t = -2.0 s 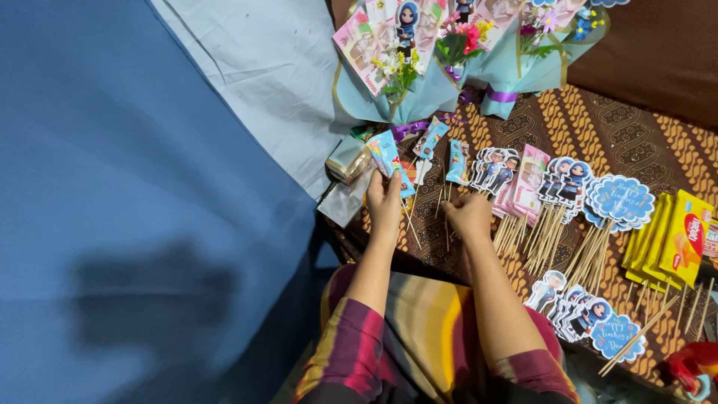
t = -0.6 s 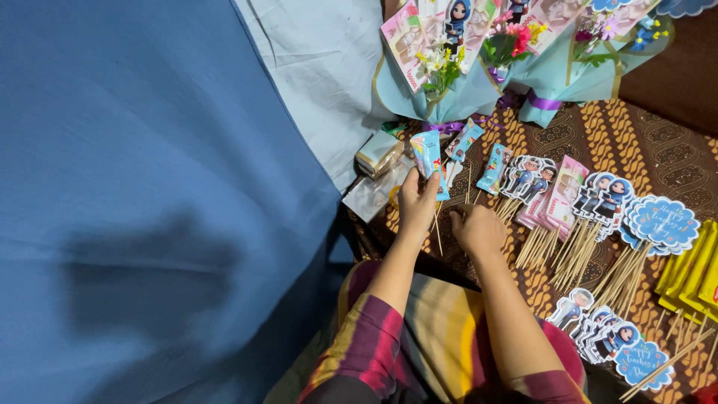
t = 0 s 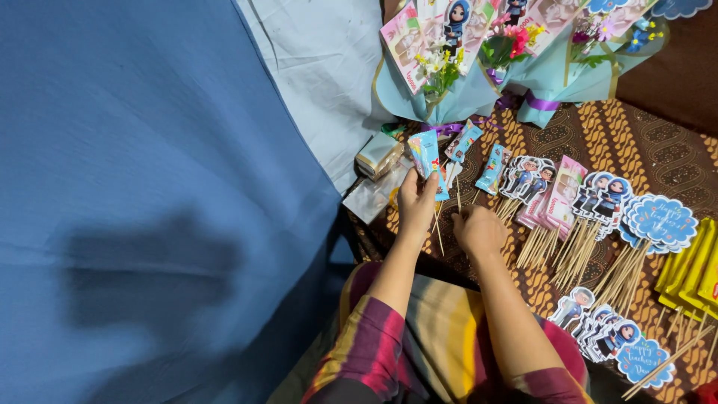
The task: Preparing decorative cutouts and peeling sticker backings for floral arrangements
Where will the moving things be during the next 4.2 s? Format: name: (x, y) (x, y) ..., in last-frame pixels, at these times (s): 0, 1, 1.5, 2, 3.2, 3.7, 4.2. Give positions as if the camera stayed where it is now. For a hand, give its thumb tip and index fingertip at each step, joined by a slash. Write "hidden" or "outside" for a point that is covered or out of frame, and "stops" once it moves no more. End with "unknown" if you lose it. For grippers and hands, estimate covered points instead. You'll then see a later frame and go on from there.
light blue snack packet on a skewer: (427, 162) (427, 163) (432, 159) (418, 159) (472, 183) (457, 179) (444, 172)
bare wooden skewer: (459, 204) (453, 211) (452, 211) (456, 213) outside outside (682, 361)
left hand: (435, 173)/(433, 164) (435, 175)/(431, 165) (437, 171)/(436, 163) (424, 170)/(421, 160) (485, 199)/(484, 187) (470, 193)/(466, 176) (453, 186)/(454, 176)
right hand: (454, 216)/(461, 217) (447, 222)/(460, 217) (454, 216)/(456, 220) (460, 214)/(457, 221) outside outside (672, 358)/(689, 367)

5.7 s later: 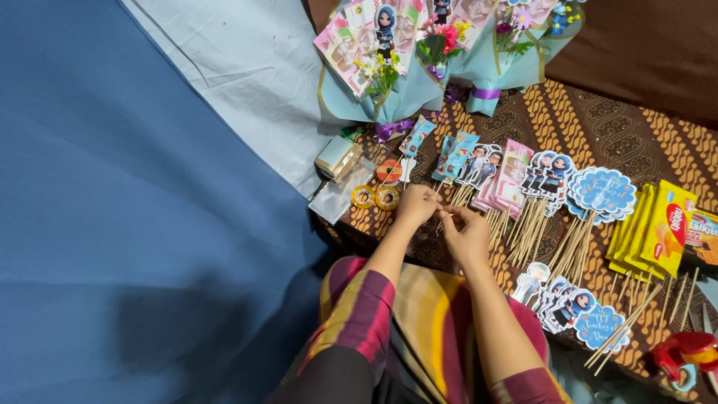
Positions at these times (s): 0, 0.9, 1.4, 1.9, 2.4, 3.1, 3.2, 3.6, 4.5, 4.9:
narrow blue snack packet on a skewer: (417, 136) (417, 136) (422, 129) (449, 156) (452, 149) (436, 154) stops
boy figure cutout on a skewer: (407, 168) (407, 168) (407, 168) (407, 168) (407, 168) (407, 168) (408, 163) (408, 163) (466, 127) (479, 165)
left hand: (434, 198)/(440, 199) (397, 172)/(393, 168) (387, 173)/(386, 174) (430, 199)/(422, 205) (428, 196)/(427, 202) (418, 199)/(407, 193) (412, 190)/(402, 185) (401, 195)/(399, 193) (458, 176)/(458, 173) (452, 171)/(453, 164)
right hand: (442, 215)/(442, 211) (445, 210)/(447, 208) (446, 209)/(447, 207) (444, 210)/(446, 207) (443, 211)/(443, 209) (440, 211)/(439, 209) (440, 211)/(439, 209) (439, 212)/(439, 209) (463, 210)/(454, 216) (460, 226)/(457, 227)

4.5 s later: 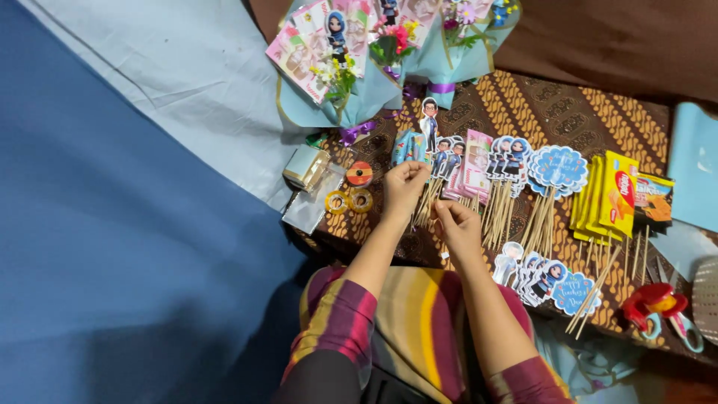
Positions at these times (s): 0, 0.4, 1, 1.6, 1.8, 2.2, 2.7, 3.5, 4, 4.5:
boy figure cutout on a skewer: (429, 121) (445, 157) stops
bare wooden skewer: (592, 301) (592, 301) (592, 301) (592, 301) (592, 301) (592, 301) (592, 301) (587, 305) (541, 354) outside
left hand: (428, 170)/(428, 166) (422, 165)/(422, 158) (418, 334)/(414, 307) (400, 289)/(397, 291) (478, 335)/(475, 329) (515, 315)/(505, 309) (526, 295)/(530, 285) (528, 284)/(533, 278) (541, 352)/(590, 359) outside
right hand: (437, 202)/(430, 208) (437, 217)/(434, 219) (444, 216)/(446, 217) (557, 391)/(566, 401) (572, 367)/(577, 371) (575, 344)/(580, 342) (582, 308)/(588, 310) (585, 331)/(583, 333) (553, 391)/(548, 395) (567, 314)/(574, 309)

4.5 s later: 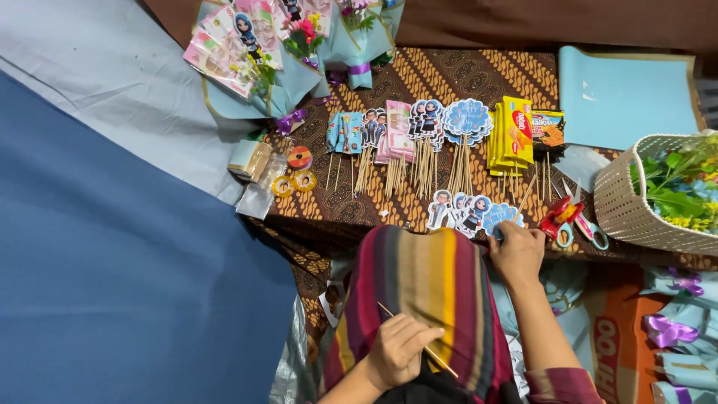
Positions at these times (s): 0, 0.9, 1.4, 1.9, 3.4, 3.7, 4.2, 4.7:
bare wooden skewer: (417, 340) (407, 309) (438, 298) (453, 290) (467, 282) (465, 286) (457, 303) (457, 303)
blue cloud cutout with white back: (503, 220) (494, 217) (468, 271) (470, 261) (447, 253) (451, 260) (447, 260) (461, 263)
left hand: (420, 336)/(442, 331) (409, 294)/(425, 280) (441, 274)/(464, 279) (449, 284)/(449, 311) (428, 262)/(439, 245) (447, 272)/(446, 257) (447, 266)/(441, 259) (457, 271)/(455, 260)
right hand: (491, 237)/(496, 231) (518, 232)/(522, 229) (494, 301)/(480, 296) (458, 304)/(453, 299) (473, 291)/(462, 281) (471, 292)/(461, 287) (473, 291)/(466, 287) (459, 295)/(460, 299)

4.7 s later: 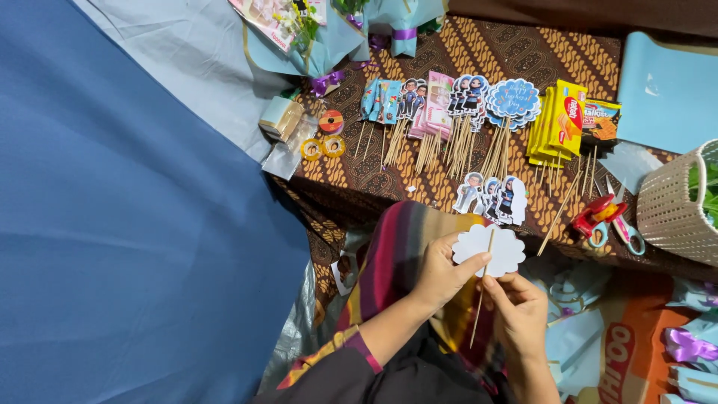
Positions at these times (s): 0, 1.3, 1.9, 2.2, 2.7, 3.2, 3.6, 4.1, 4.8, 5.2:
bare wooden skewer: (481, 287) (489, 282) (564, 213) (588, 226) (590, 227) (585, 230) (588, 232) (589, 232) (584, 230) (573, 251)
blue cloud cutout with white back: (489, 249) (493, 250) (578, 171) (620, 197) (628, 207) (625, 208) (628, 208) (628, 208) (623, 205) (616, 227)
red tape dispenser: (598, 219) (598, 219) (615, 216) (605, 230) (595, 234) (590, 238) (599, 237) (599, 239) (593, 237) (593, 214)
piece of clear tape: hidden hidden hidden hidden hidden hidden (599, 250) (599, 252) (597, 266) (649, 262)
left hand: (489, 255)/(488, 244) (493, 262)/(484, 280) (582, 185)/(579, 175) (619, 207)/(610, 205) (626, 218)/(620, 215) (619, 219)/(611, 219) (624, 215)/(618, 217) (621, 214)/(618, 213) (617, 215)/(613, 212) (603, 236)/(593, 236)
right hand: (486, 279)/(486, 284) (491, 275)/(492, 285) (583, 227)/(650, 220) (584, 242)/(614, 233) (581, 241)/(591, 244) (592, 241)/(596, 240) (596, 253)/(602, 251) (593, 258)/(598, 256) (597, 270)/(604, 269) (657, 266)/(659, 263)

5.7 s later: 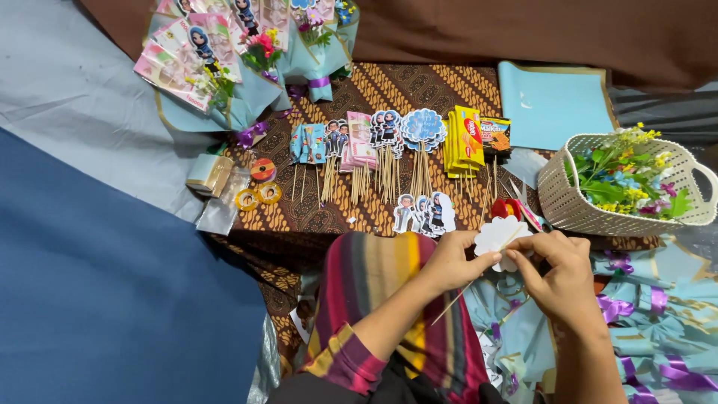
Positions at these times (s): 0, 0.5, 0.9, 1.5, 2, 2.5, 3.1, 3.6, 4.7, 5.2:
bare wooden skewer: (477, 276) (477, 282) (480, 283) (497, 279) (484, 285) (470, 288) (459, 296) (421, 257) (423, 160) (423, 160)
blue cloud cutout with white back: (503, 241) (499, 244) (499, 243) (504, 258) (485, 267) (474, 267) (468, 264) (417, 216) (422, 123) (422, 123)
piece of clear tape: (506, 249) (499, 253) (494, 252) (500, 265) (484, 270) (472, 267) (465, 264) (413, 219) hidden hidden
left hand: (497, 255)/(495, 253) (494, 260)/(491, 255) (493, 260)/(487, 259) (496, 274)/(499, 258) (477, 264)/(472, 270) (462, 258)/(460, 274) (457, 260)/(458, 266) (390, 218)/(386, 221) (359, 189)/(368, 183) (383, 197)/(386, 192)
right hand: (510, 255)/(510, 253) (502, 254)/(505, 257) (501, 248)/(503, 258) (506, 265)/(510, 259) (493, 274)/(494, 267) (479, 267)/(485, 262) (476, 263)/(483, 263) (425, 303)/(414, 303) (427, 173)/(431, 174) (514, 220)/(515, 224)

